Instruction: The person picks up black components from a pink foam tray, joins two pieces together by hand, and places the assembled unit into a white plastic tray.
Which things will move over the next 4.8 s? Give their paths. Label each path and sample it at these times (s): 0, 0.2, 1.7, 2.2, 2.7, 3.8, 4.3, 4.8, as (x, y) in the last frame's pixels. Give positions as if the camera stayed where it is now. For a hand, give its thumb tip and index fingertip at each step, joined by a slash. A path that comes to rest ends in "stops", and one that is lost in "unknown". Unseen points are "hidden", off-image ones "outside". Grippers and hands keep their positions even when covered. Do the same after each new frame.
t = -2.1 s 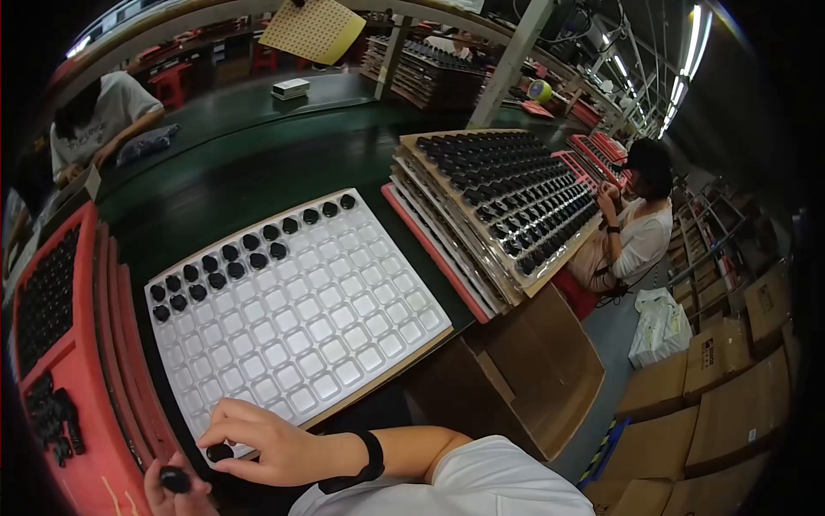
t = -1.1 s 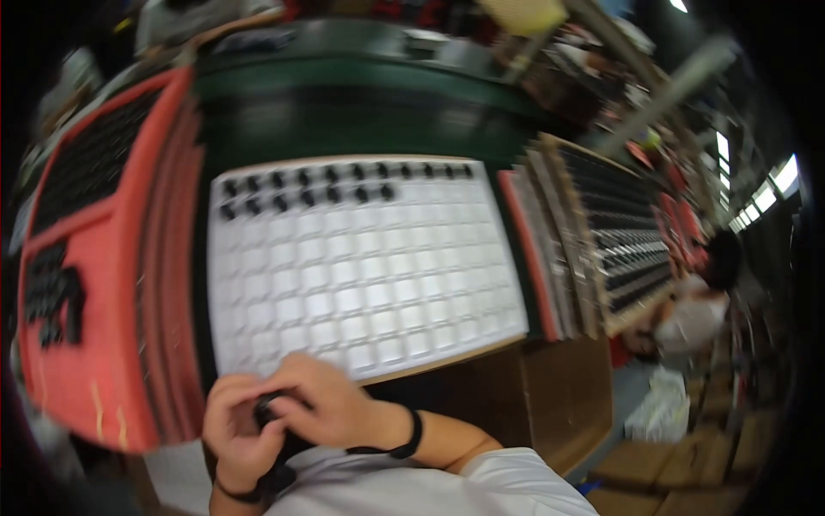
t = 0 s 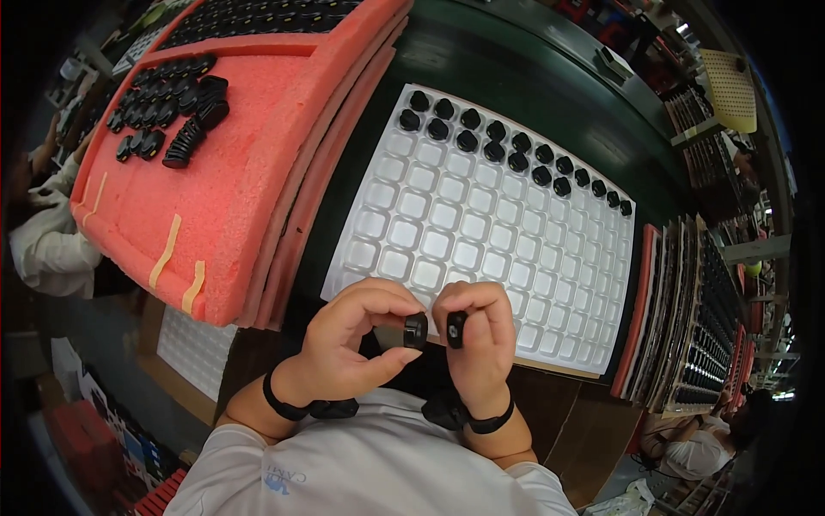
round black component: (415, 330) (418, 336) (410, 334) (405, 332) hidden (579, 204) stops
flat black oval piece: (455, 329) (447, 336) (429, 334) (448, 326) (444, 330) (579, 201) (579, 193) (584, 200)
right hand: (455, 321)/(441, 302) (449, 326)/(437, 305) (455, 340)/(442, 306) (456, 326)/(436, 300) (463, 328)/(440, 298) (579, 210)/(584, 203) (579, 199)/(587, 194) (311, 253)/(294, 220)

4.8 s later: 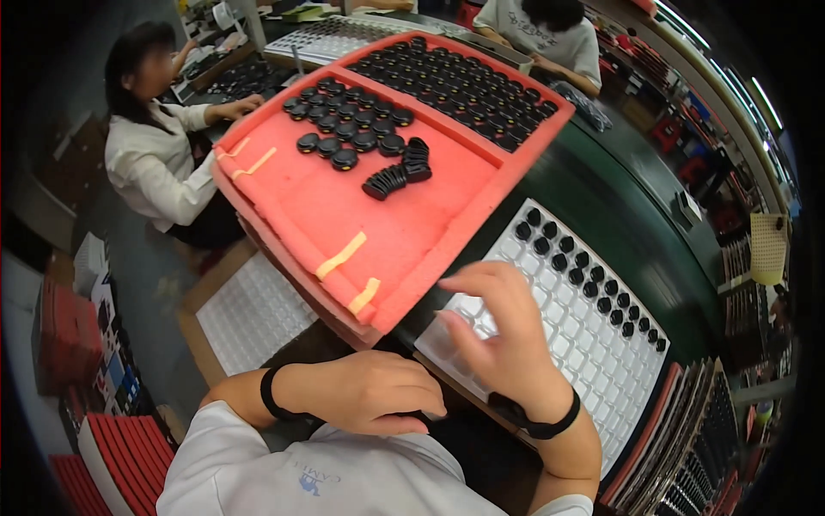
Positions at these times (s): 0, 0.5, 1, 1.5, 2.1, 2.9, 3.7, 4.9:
round black component: (308, 142) (308, 142) (305, 143) (391, 400) (489, 377) (494, 384) (503, 394) (509, 384)
flat black oval piece: (374, 191) (374, 188) (375, 187) (466, 308) (521, 385) (522, 392) (522, 395) (518, 387)
left hand: (419, 427)/(438, 409) (283, 163)/(284, 157) (308, 150)/(300, 140) (401, 412)/(430, 369) (475, 392)/(486, 355) (472, 406)/(490, 372) (476, 414)/(494, 377) (475, 407)/(489, 368)
right hand: (458, 309)/(463, 284) (383, 202)/(390, 177) (390, 199)/(395, 190) (454, 328)/(459, 302) (509, 392)/(513, 373) (512, 388)/(507, 375) (515, 393)/(510, 379) (485, 405)/(501, 379)

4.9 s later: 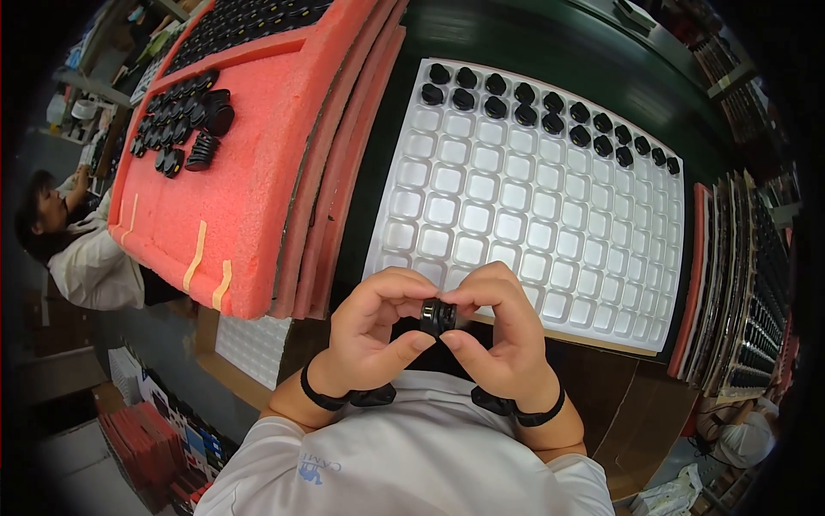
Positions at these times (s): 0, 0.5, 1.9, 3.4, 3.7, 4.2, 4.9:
round black component: (432, 316) (546, 238) (645, 168) stops
flat black oval piece: (449, 316) (554, 236) (646, 165) stops
round black component: (162, 160) (162, 160) (162, 160) (191, 350) (322, 371) (417, 288) (421, 310)
flat black oval piece: hidden hidden (180, 172) (178, 172) (329, 241) (469, 290) (461, 308)
left hand: (432, 346)/(426, 289) (452, 315)/(456, 280) (457, 314)/(453, 293) (213, 342)/(170, 321) (334, 399)/(333, 341) (425, 310)/(420, 260) (429, 337)/(422, 286)
right hand: (444, 339)/(453, 294) (557, 253)/(561, 228) (292, 202)/(259, 167) (216, 183)/(203, 153) (359, 270)/(344, 217) (475, 289)/(464, 265) (459, 291)/(443, 274)

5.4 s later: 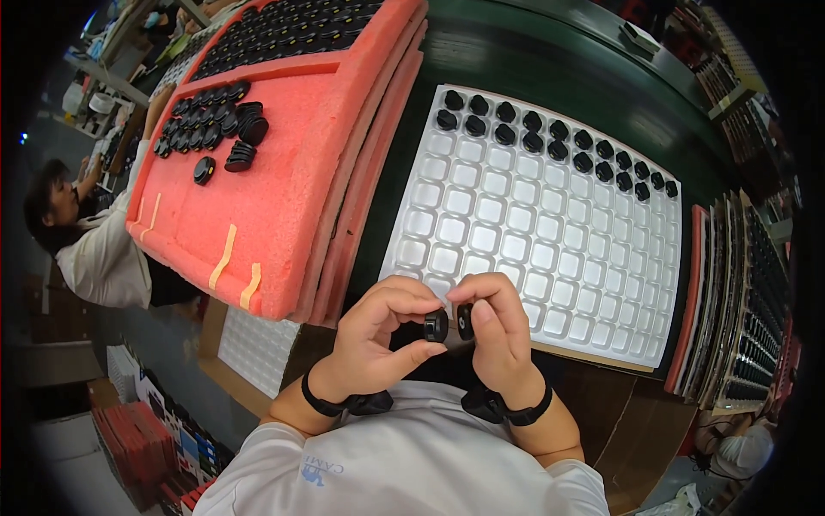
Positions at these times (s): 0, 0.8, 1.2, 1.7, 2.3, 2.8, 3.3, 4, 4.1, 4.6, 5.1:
round black component: (436, 325) (436, 326) (434, 322) (435, 315) (642, 210) (655, 203) stops
flat black oval piece: (465, 321) (479, 316) (450, 320) (450, 315) (645, 207) (658, 199) stops
round black component: hidden hidden hidden hidden hidden hidden hidden (142, 160) (142, 160) (170, 146) (154, 258)
flat black oval piece: hidden hidden hidden hidden hidden hidden (256, 165) (266, 152) (268, 155) (275, 225) (448, 342)
left hand: (442, 352)/(435, 305) (438, 352)/(436, 305) (439, 349)/(434, 301) (436, 343)/(436, 295) (449, 327)/(452, 297) (448, 327)/(453, 296) (455, 326)/(458, 293) (152, 226)/(155, 216) (138, 188)/(144, 184) (175, 146)/(170, 136) (183, 251)/(169, 225)
right hand: (460, 310)/(444, 295) (492, 294)/(464, 290) (456, 331)/(450, 293) (449, 334)/(450, 301) (644, 216)/(648, 202) (657, 203)/(661, 193) (528, 211)/(520, 185) (259, 167)/(247, 146) (260, 166)/(249, 148) (263, 244)/(251, 227) (427, 366)/(419, 345)

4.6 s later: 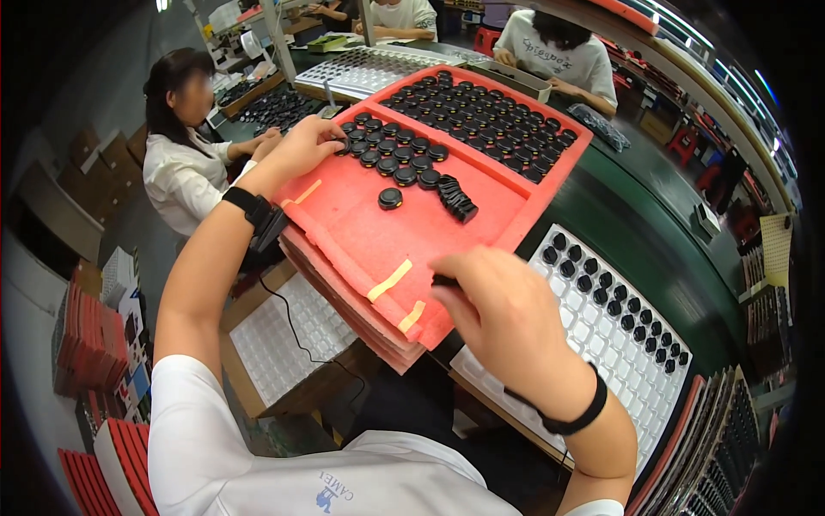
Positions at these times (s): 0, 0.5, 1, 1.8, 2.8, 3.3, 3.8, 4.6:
round black component: (343, 146) (372, 249) (502, 407) (503, 434) (501, 451) (506, 451) (495, 466) (473, 469)
flat black oval piece: (445, 280) (522, 410) (538, 423) (512, 434) (510, 446) (519, 448) (502, 462) (485, 459)
left hand: (343, 148)/(342, 136) (383, 257)/(386, 232) (491, 417)/(513, 391) (490, 450)/(509, 417) (489, 466)/(508, 434) (489, 463)/(510, 436) (482, 481)/(502, 450) (462, 484)/(483, 450)
right hand: (449, 292)/(453, 277) (510, 419)/(520, 401) (554, 424)/(542, 407) (521, 442)/(521, 422) (524, 441)/(523, 427) (531, 440)/(527, 429) (531, 458)/(524, 445) (474, 476)/(493, 460)

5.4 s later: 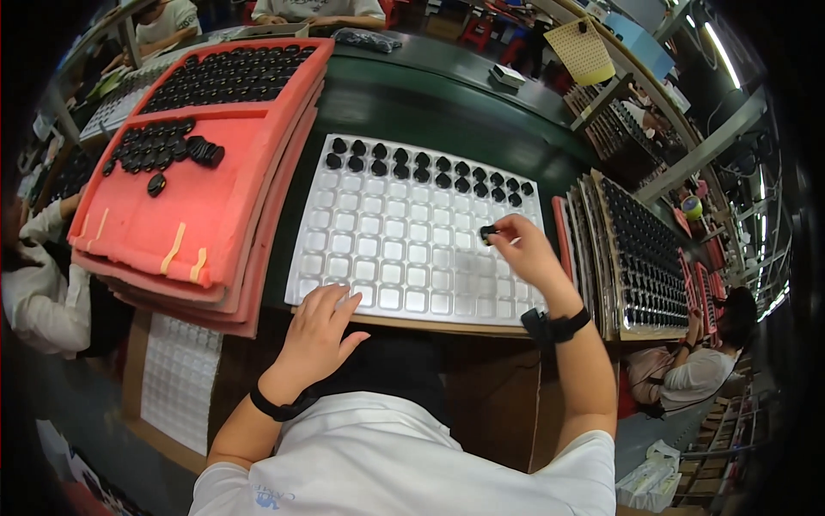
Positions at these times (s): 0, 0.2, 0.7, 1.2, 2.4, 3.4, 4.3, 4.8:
round black component: (489, 236) (537, 215) (537, 214) hidden hidden (516, 192) stops
flat black oval piece: (490, 231) (538, 211) (538, 211) hidden hidden (517, 190) stops
round black component: (108, 168) (108, 168) (108, 168) (108, 168) (113, 166) (308, 294) (351, 279) (350, 284)
flat black oval piece: hidden hidden hidden hidden (218, 163) (384, 269) (363, 281) (374, 279)
left hand: (361, 336)/(358, 297) (363, 327)/(360, 288) (357, 327)/(358, 294) (367, 325)/(363, 293) (113, 168)/(110, 160) (309, 314)/(318, 271) (358, 299)/(349, 266) (360, 308)/(349, 273)
right hand: (492, 240)/(498, 230) (536, 213)/(544, 210) (534, 211)/(542, 209) (426, 185)/(420, 168) (230, 162)/(222, 148) (380, 284)/(377, 260) (381, 274)/(371, 267) (372, 276)/(363, 262)

